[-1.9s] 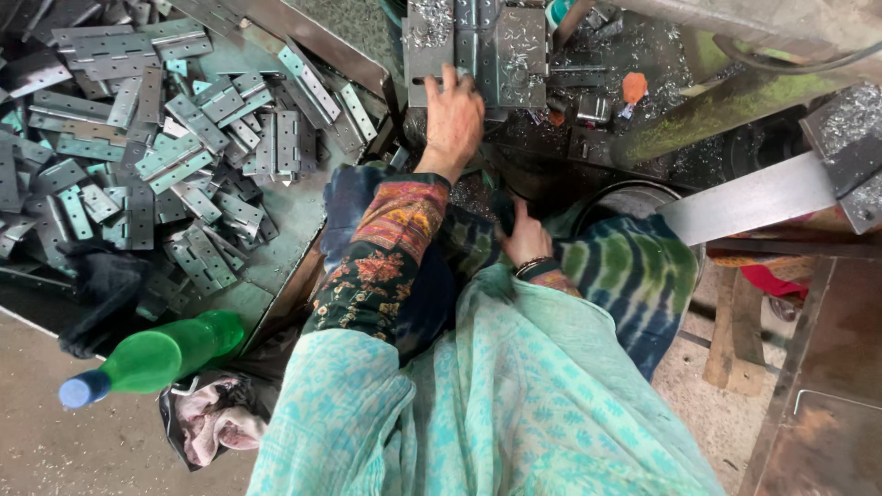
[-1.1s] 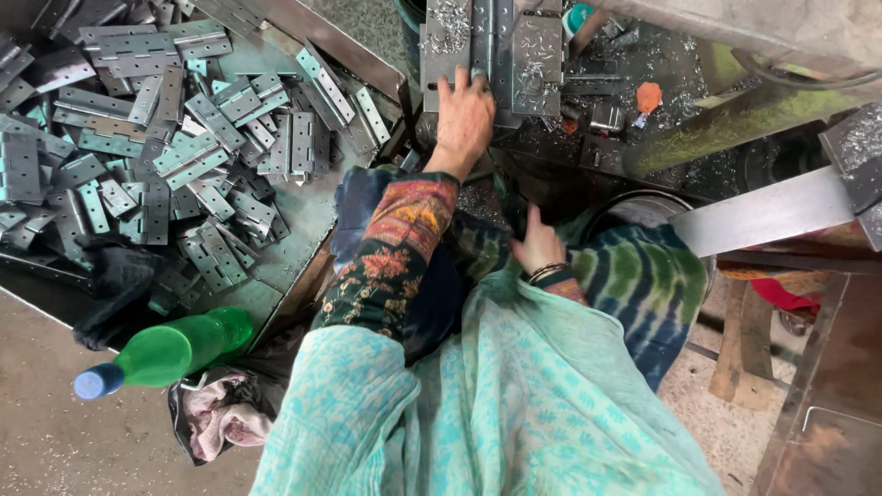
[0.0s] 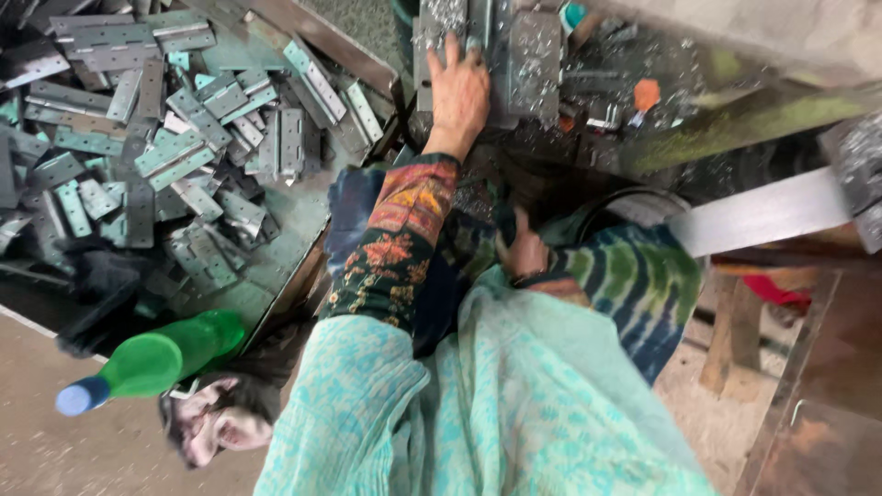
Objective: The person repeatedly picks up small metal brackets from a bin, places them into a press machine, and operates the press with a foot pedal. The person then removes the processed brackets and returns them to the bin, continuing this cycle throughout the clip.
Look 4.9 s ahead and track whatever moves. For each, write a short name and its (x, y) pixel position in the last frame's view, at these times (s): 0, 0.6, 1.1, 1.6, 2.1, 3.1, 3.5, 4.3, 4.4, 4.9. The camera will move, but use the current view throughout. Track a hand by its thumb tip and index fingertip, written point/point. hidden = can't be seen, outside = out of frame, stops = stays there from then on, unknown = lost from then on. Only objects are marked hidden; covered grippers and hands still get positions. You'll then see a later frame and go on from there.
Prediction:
machine lever with black grip: (506, 223) (501, 223) (508, 210) (510, 208) (516, 195) (507, 173) (504, 219) (503, 226) stops
steel hinge with holes: (487, 30) (482, 27) (482, 36) (481, 91) (508, 119) (481, 85) (480, 68) (483, 45) (481, 40) (482, 35)
left hand: (474, 85)/(475, 68) (475, 83)/(470, 65) (481, 89)/(476, 64) (471, 131)/(473, 109) (484, 101)/(484, 88) (487, 126)/(469, 106) (476, 104)/(470, 99) (474, 95)/(470, 81) (478, 89)/(473, 74) (467, 85)/(468, 64)
right hand: (495, 233)/(517, 205) (490, 233)/(515, 205) (503, 237)/(525, 201) (505, 231)/(528, 195) (525, 163)/(545, 132) (505, 179)/(512, 147) (497, 239)/(518, 205) stops

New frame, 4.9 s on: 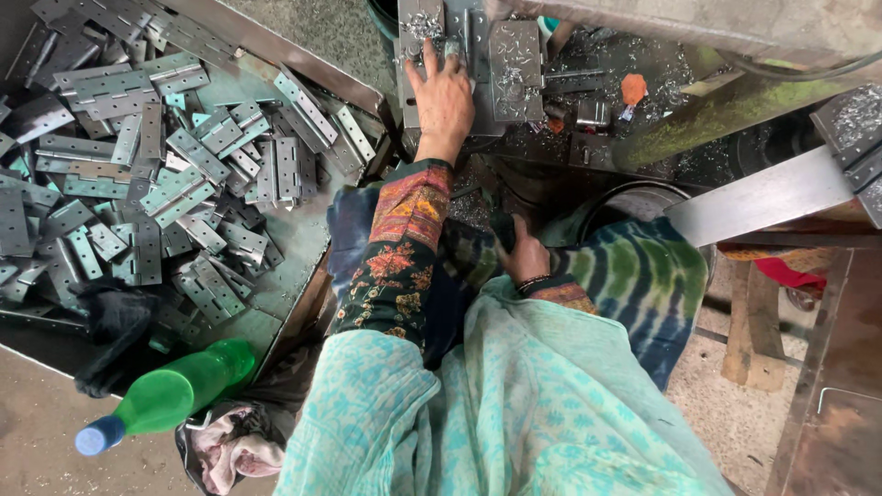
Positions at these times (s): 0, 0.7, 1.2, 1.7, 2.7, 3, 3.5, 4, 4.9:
machine lever with black grip: (503, 230) (509, 223) (512, 218) (516, 217) (515, 217) (510, 225) (505, 211) (501, 206) (506, 201)
steel hinge with holes: (467, 41) (468, 26) (470, 31) (477, 48) (472, 20) (474, 20) (460, 21) stops
steel hinge with holes: (292, 169) (292, 169) (292, 169) (292, 169) (292, 169) (292, 169) (292, 169) (270, 157) (278, 153)
left hand: (457, 91)/(456, 70) (469, 85)/(463, 73) (465, 87)/(461, 77) (474, 104)/(468, 92) (466, 62)/(464, 54) (466, 64)/(465, 58) (463, 68)/(450, 50) (307, 168)/(295, 154) (326, 156)/(297, 150)
right hand: (494, 238)/(516, 210) (501, 242)/(521, 206) (508, 241)/(529, 202) (510, 240)/(532, 204) (511, 241)/(533, 201) (504, 242)/(525, 210) (499, 232)/(520, 197) (494, 229)/(514, 189) (498, 223)/(517, 185)

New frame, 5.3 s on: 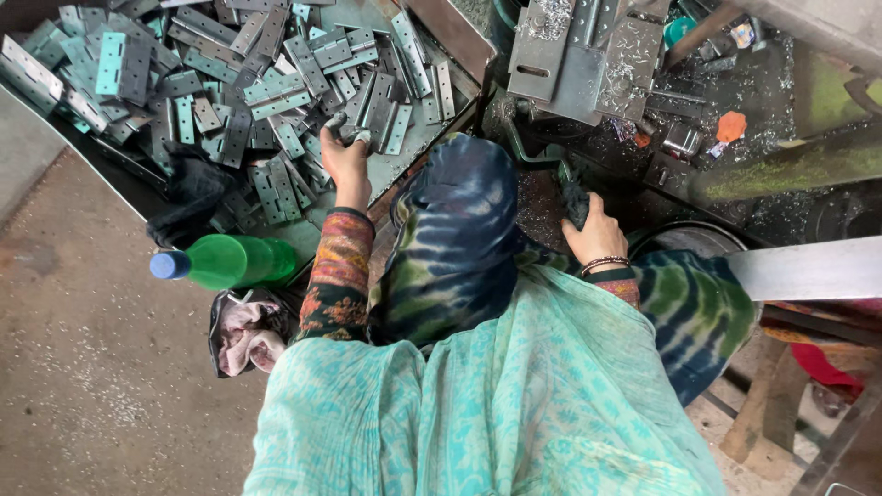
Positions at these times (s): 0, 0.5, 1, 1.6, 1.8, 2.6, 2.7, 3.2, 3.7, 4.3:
machine lever with black grip: (575, 204) (576, 207) (574, 208) (588, 186) (579, 162) (578, 180) (578, 182) (577, 193) (570, 202) (564, 218)
steel hinge with holes: (369, 107) (555, 73) (583, 82) (586, 82) (588, 83) (581, 84) (580, 83) (581, 78) (578, 73) (577, 69)
left hand: (363, 139)/(343, 119) (521, 69)/(516, 34) (565, 133)/(580, 102) (549, 117)/(563, 90) (549, 126)/(558, 99) (551, 123)/(548, 108) (548, 125)/(545, 111) (548, 114)/(548, 107) (555, 113)/(550, 97) (550, 103)/(552, 92)
right hand: (563, 222)/(593, 192) (565, 230)/(595, 197) (566, 233)/(596, 201) (572, 201)/(610, 163) (564, 163)/(600, 112) (553, 165)/(587, 112) (552, 164)/(588, 110) (565, 225)/(598, 173) (561, 229)/(594, 194) (554, 241)/(586, 209)

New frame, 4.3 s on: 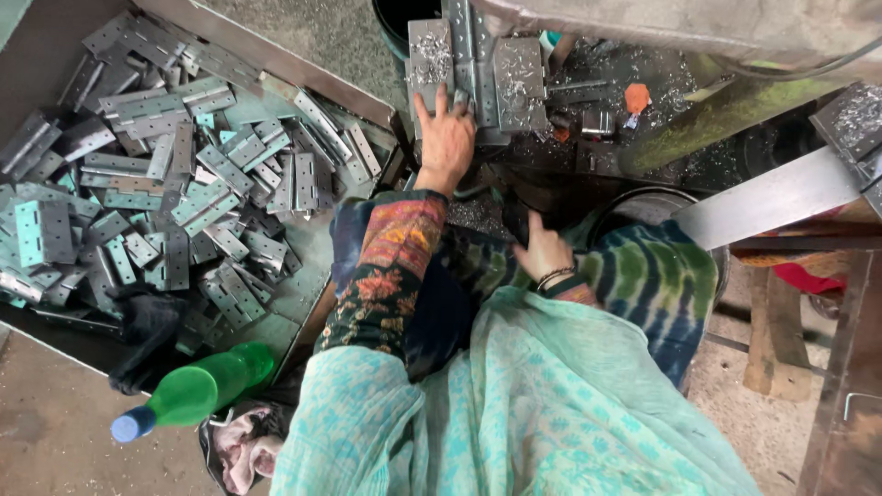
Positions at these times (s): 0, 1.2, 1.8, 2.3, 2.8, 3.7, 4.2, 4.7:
machine lever with black grip: (517, 223) (521, 233) (518, 241) (521, 213) (521, 206) stops
steel hinge with holes: (475, 91) (477, 55) (476, 47) (475, 52) (480, 96) (481, 105) (521, 103) (489, 114)
left hand: (465, 126)/(464, 114) (469, 93)/(467, 85) (467, 83)/(465, 71) (464, 96)/(460, 85) (471, 139)/(466, 137) (470, 137)/(477, 119) (490, 116)/(493, 106) (480, 150)/(478, 123)
right hand: (515, 248)/(534, 209) (513, 252)/(534, 219) (511, 253)/(533, 224) (520, 238)/(540, 214) (521, 232)/(540, 206) (520, 217)/(542, 197) (546, 122)/(553, 103) (507, 159)/(499, 137)

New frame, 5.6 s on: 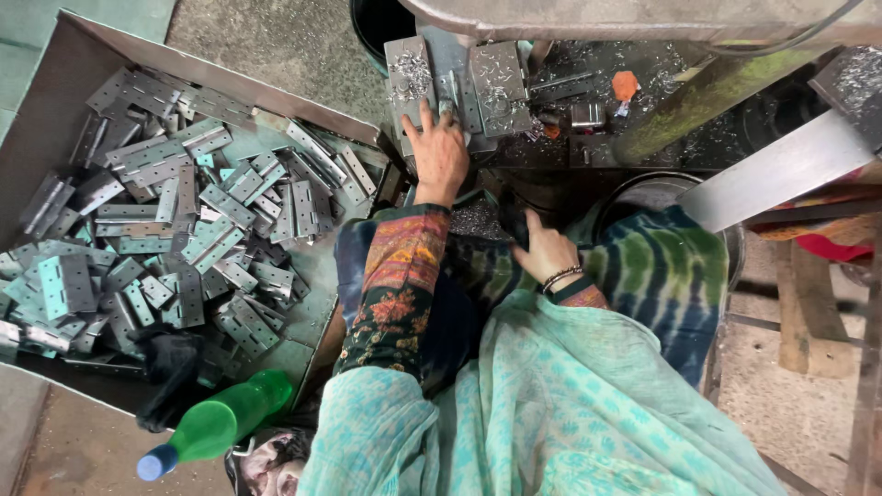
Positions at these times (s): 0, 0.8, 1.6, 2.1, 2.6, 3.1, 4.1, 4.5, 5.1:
machine lever with black grip: (514, 223) (507, 223) (508, 240) (514, 230) (514, 242) (516, 239) (511, 219) (507, 219) (503, 221)
steel hinge with holes: (458, 102) (453, 97) (449, 92) (450, 70) (450, 66) (452, 64) (439, 64) stops
left hand: (453, 142)/(452, 130) (451, 134)/(449, 121) (448, 124)/(444, 116) (456, 125)/(449, 118) (454, 118)/(450, 109) (455, 118)/(450, 110) (294, 228)/(278, 209) (317, 221)/(303, 205) (310, 219)/(284, 206)
right hand: (517, 250)/(533, 211) (509, 248)/(524, 214) (510, 264)/(525, 228) (513, 252)/(529, 213) (509, 260)/(525, 226) (514, 261)/(529, 222) (508, 239)/(525, 198) (507, 239)/(522, 199) (503, 242)/(518, 199)

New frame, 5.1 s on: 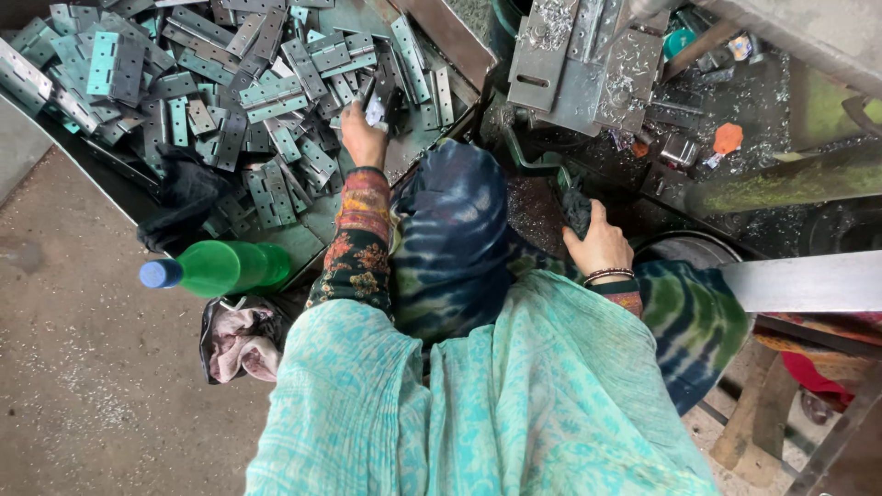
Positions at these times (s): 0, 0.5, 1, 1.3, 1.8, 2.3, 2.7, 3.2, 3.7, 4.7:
machine lever with black grip: (576, 212) (575, 214) (572, 215) (576, 213) (576, 211) (565, 223) (559, 234) stops
steel hinge with holes: (372, 102) (376, 95) (447, 93) (498, 92) (597, 89) (594, 79) (590, 72) (593, 61) (593, 58) (600, 33)
left hand: (376, 125)/(358, 100) (374, 110)/(362, 94) (375, 107)/(374, 67) (508, 77)/(538, 45) (568, 134)/(593, 102) (562, 115)/(557, 107) (561, 111)/(561, 99) (555, 111)/(556, 101) (558, 108)/(558, 101) (569, 94)/(564, 86)
right hand: (564, 232)/(595, 199) (563, 234)/(594, 201) (560, 235)/(593, 204) (565, 236)/(597, 203) (567, 238)/(598, 204) (553, 245)/(584, 219) (548, 251)/(579, 222) (549, 249)/(579, 224) (549, 247)/(582, 221) (545, 240)/(575, 218)

